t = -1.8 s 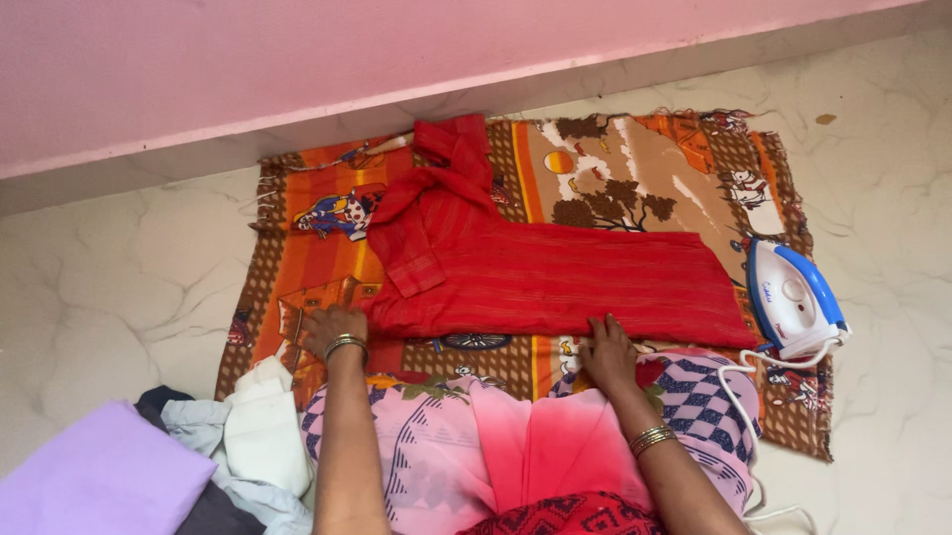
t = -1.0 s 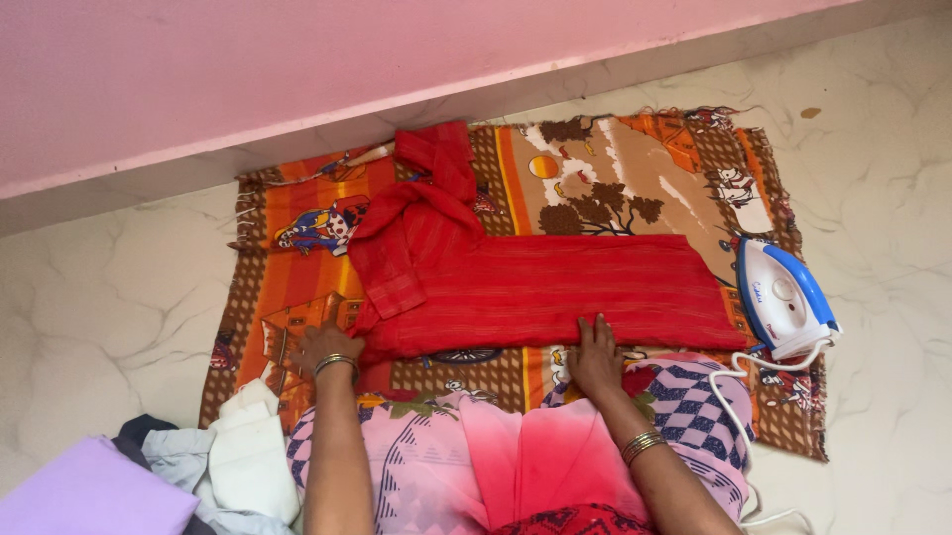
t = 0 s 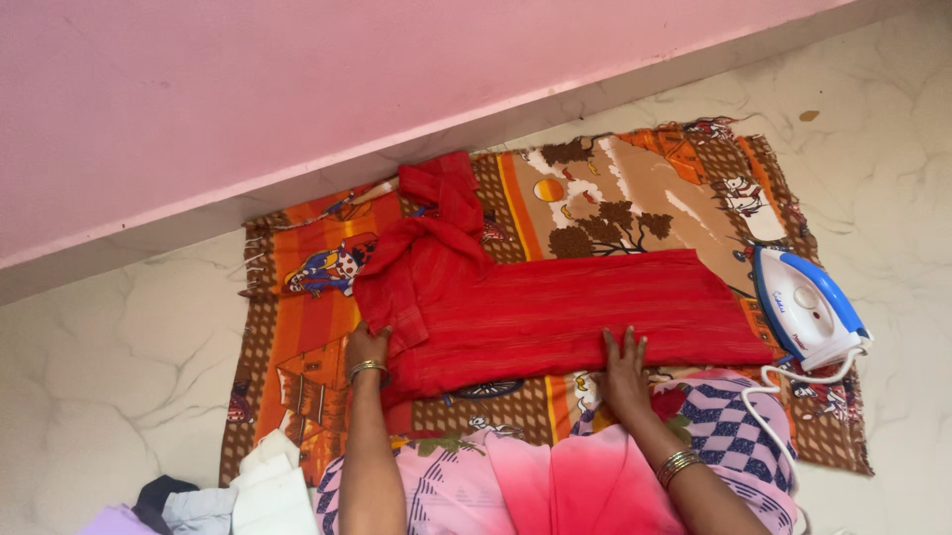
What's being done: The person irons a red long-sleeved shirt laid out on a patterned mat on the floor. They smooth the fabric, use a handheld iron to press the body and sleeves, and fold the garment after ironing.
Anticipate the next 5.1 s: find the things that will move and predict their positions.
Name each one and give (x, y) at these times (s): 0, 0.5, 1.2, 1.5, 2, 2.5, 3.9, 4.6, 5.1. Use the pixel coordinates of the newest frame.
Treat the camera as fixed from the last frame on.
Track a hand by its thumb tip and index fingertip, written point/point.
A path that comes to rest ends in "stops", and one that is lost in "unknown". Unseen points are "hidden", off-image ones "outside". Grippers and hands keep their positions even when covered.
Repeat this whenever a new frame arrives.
blue and white iron: (805, 305) (805, 305) (805, 305) (805, 305) (805, 305) (805, 305) (805, 305) (809, 294) (839, 321)
left hand: (389, 328)/(371, 324) (394, 330)/(375, 331) (392, 334)/(374, 336) (394, 334)/(375, 333) (392, 336)/(371, 334) (386, 341)/(365, 345) (409, 228)/(400, 232) (494, 408)/(485, 384) (508, 433)/(498, 408)
right hand: (591, 377)/(607, 329) (591, 378)/(599, 333) (492, 276)/(498, 262) (491, 286)/(495, 272) (498, 280)/(505, 261) (638, 269)/(647, 259) (693, 365)/(718, 336) (792, 304)/(839, 276) (846, 329)/(872, 325)

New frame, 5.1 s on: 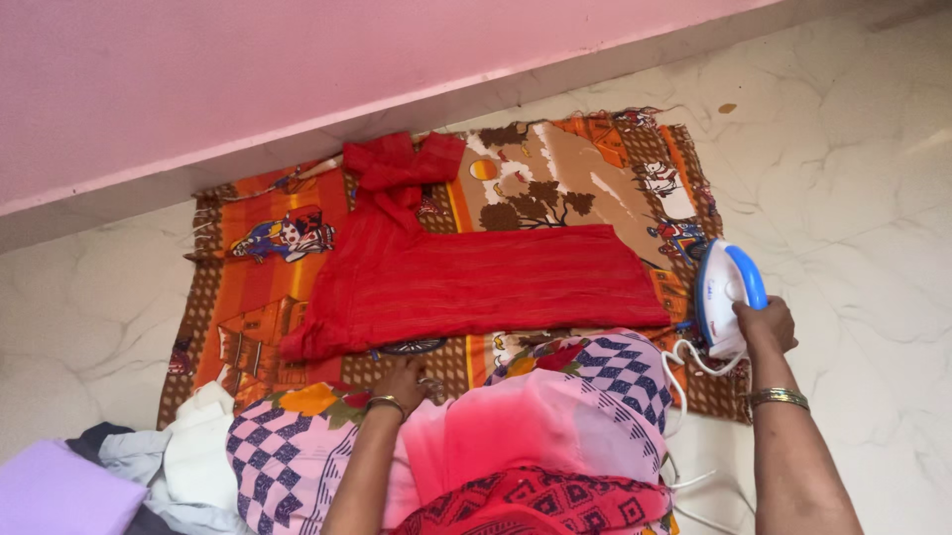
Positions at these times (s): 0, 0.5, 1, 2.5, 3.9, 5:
blue and white iron: (727, 297) (611, 244) (521, 288) (552, 287) (605, 279) (626, 282)
left hand: (426, 388)/(421, 366) (426, 385)/(416, 326) stops
right hand: (733, 305)/(758, 303) (616, 244)/(623, 238) (514, 281)/(528, 279) (550, 281)/(564, 278) (606, 274)/(618, 275) (629, 276)/(642, 277)

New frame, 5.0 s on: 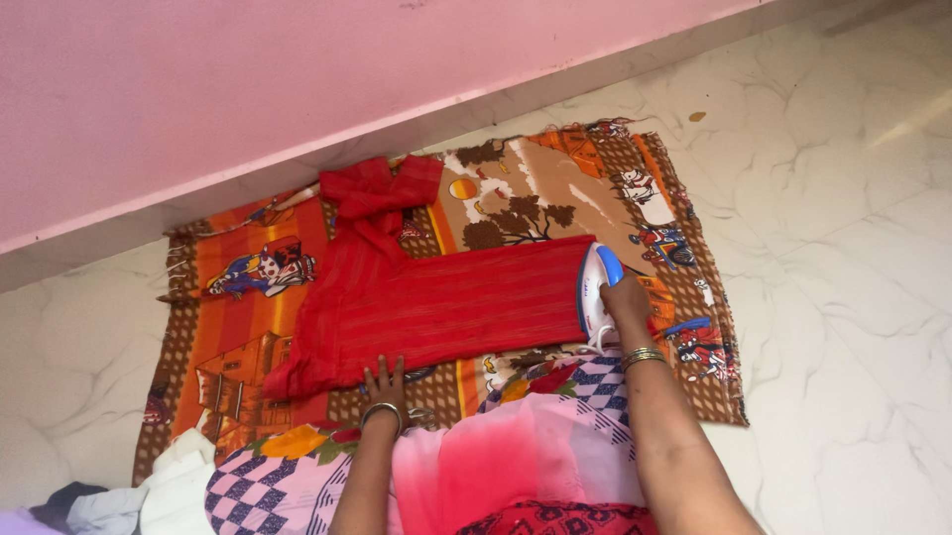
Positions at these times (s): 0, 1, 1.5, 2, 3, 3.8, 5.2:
blue and white iron: (602, 291) (586, 295) (554, 307) (571, 305) (612, 306) (568, 296) (528, 298)
right hand: (605, 286)/(618, 285) (600, 261)/(605, 261) (563, 281)/(561, 280) (583, 277)/(582, 278) (627, 281)/(630, 289) (584, 275)/(578, 271) (524, 281)/(542, 272)

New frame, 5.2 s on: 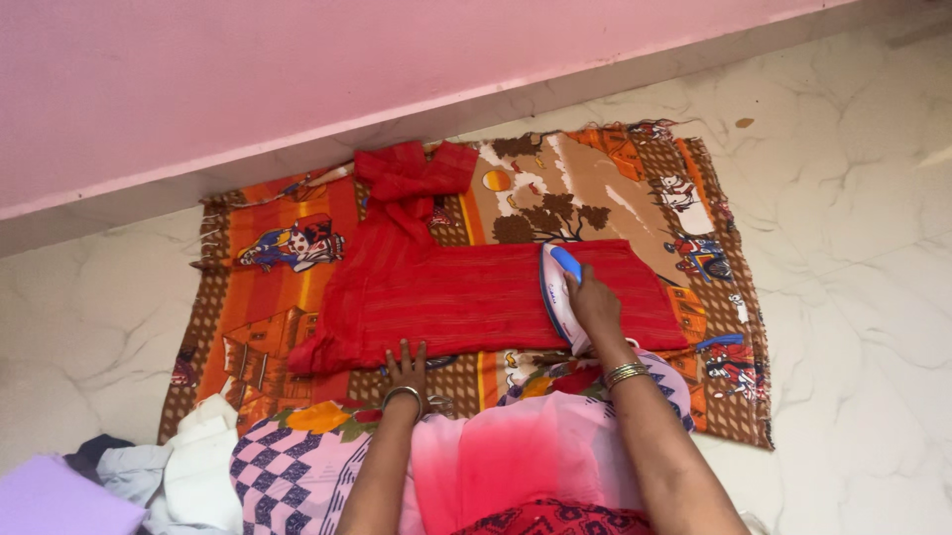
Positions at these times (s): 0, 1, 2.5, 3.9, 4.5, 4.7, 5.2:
blue and white iron: (567, 296) (539, 298) (461, 309) (515, 320) (508, 333) (476, 338) (459, 338)
left hand: (437, 406)/(421, 339) (383, 367)/(362, 341) (371, 363)/(357, 351) stops
right hand: (564, 277)/(583, 270) (538, 296)/(546, 274) (471, 309)/(465, 288) (537, 311)/(518, 303) (528, 327)/(507, 317) (499, 327)/(480, 317) (481, 325)/(467, 318)

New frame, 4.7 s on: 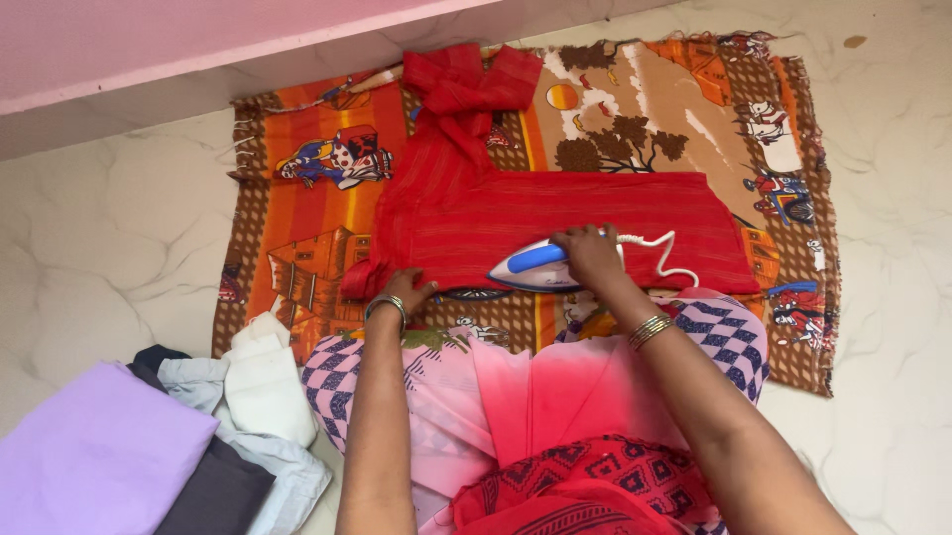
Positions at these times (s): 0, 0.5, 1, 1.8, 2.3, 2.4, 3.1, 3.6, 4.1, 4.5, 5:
red long-sleeved shirt: (525, 215) (525, 215) (525, 215) (525, 215) (525, 215) (525, 215) (525, 215) (525, 215) (525, 215) (525, 215) (516, 233)
blue and white iron: (549, 263) (529, 261) (594, 258) (565, 254) (643, 262) (661, 262) (604, 242) (524, 219) (515, 223) (507, 229) (468, 228)
left hand: (435, 285)/(419, 270) (435, 287)/(418, 271) (435, 285)/(420, 270) (435, 299)/(412, 265) (436, 298)/(412, 263) (436, 298)/(414, 263) (434, 292)/(408, 264) (434, 296)/(403, 266) (429, 288)/(404, 271) (405, 256)/(379, 242) (401, 259)/(376, 254)
right hand: (575, 253)/(555, 241) (555, 250)/(539, 241) (623, 247)/(614, 241) (585, 234)/(575, 235) (675, 243)/(661, 241) (696, 245)/(682, 242) (625, 234)/(619, 224) (538, 216)/(536, 199) (530, 216)/(523, 199) (524, 225)/(510, 203) (479, 223)/(470, 204)

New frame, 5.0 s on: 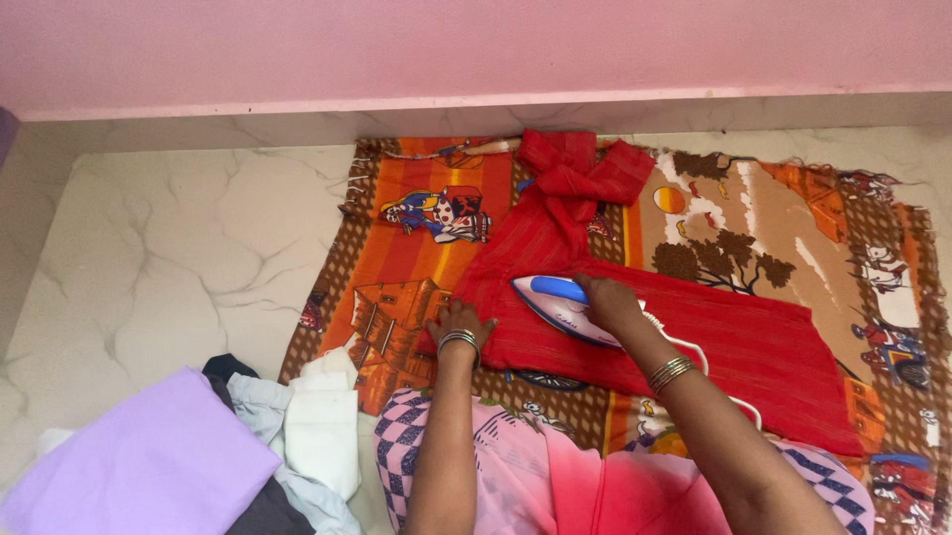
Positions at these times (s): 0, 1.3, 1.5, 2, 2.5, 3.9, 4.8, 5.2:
blue and white iron: (570, 306) (523, 304) (532, 308) (547, 314) (625, 326) (706, 312) (730, 326) (743, 339)
left hand: (496, 322)/(468, 309) (470, 324)/(453, 300) (463, 318)/(452, 304) (463, 311)/(459, 311) (466, 316)/(464, 312) (540, 347)/(544, 322) (547, 344)/(556, 317) (542, 347)/(555, 316)
right hand: (583, 304)/(577, 282) (538, 306)/(524, 282) (550, 307)/(529, 284) (565, 315)/(548, 292) (636, 331)/(641, 303) (736, 281)/(728, 283) (764, 301)/(752, 297) (785, 316)/(775, 314)

